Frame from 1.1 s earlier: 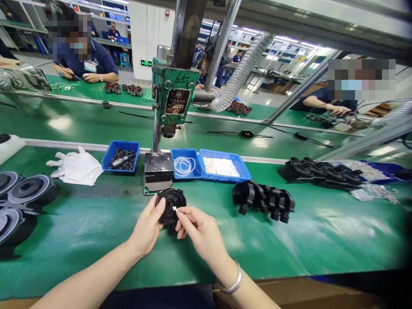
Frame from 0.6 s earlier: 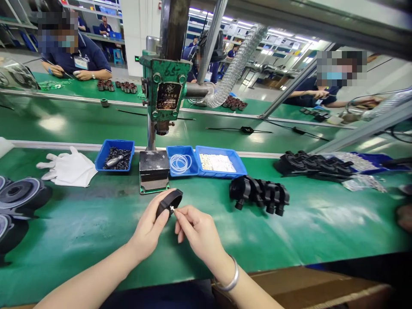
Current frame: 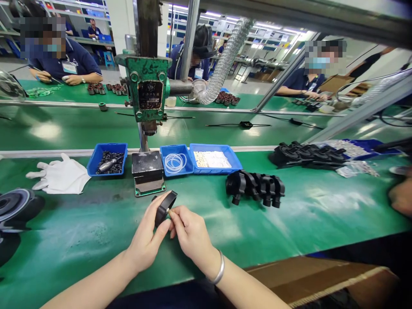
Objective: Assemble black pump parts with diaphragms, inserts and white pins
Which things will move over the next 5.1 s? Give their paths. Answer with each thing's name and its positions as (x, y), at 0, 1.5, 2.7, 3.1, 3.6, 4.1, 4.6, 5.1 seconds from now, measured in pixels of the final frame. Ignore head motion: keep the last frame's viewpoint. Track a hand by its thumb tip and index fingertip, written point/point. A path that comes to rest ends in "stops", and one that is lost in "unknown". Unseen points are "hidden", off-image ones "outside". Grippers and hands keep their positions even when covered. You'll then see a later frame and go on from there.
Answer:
round black pump cover: (165, 209) hidden (130, 204) (101, 192) (116, 197) (152, 220) (168, 218) (173, 209)
white plastic pin: (168, 212) hidden (141, 213) (101, 190) (120, 199) (152, 239) (169, 231) (171, 220)
dark square metal plate: (147, 163) (143, 194) (148, 220) (151, 192) (142, 160) (142, 164) stops
black pump housing with grey diaphragm: outside outside outside outside outside outside outside (81, 251)
right hand: (172, 212)/(171, 222) (140, 213)/(138, 177) (156, 223)/(155, 197) (145, 211)/(142, 182) (142, 172)/(139, 160) (147, 210)/(143, 210) (170, 203)/(161, 206) (177, 194)/(170, 200)

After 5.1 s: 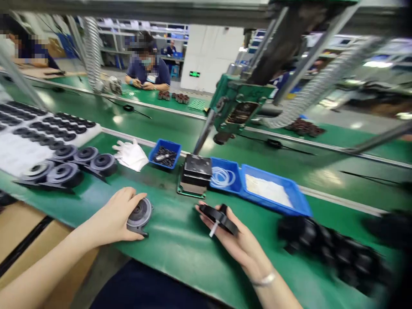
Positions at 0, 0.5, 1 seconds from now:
round black pump cover: (218, 220) (217, 211) (202, 209)
white plastic pin: (214, 229) (208, 217) hidden
black pump housing with grey diaphragm: (138, 214) (192, 220) (188, 221)
left hand: (140, 234)/(146, 197) (191, 244)/(196, 197) (190, 244)/(192, 194)
right hand: (228, 208)/(217, 211) (223, 200)/(217, 200) (204, 202)/(202, 201)

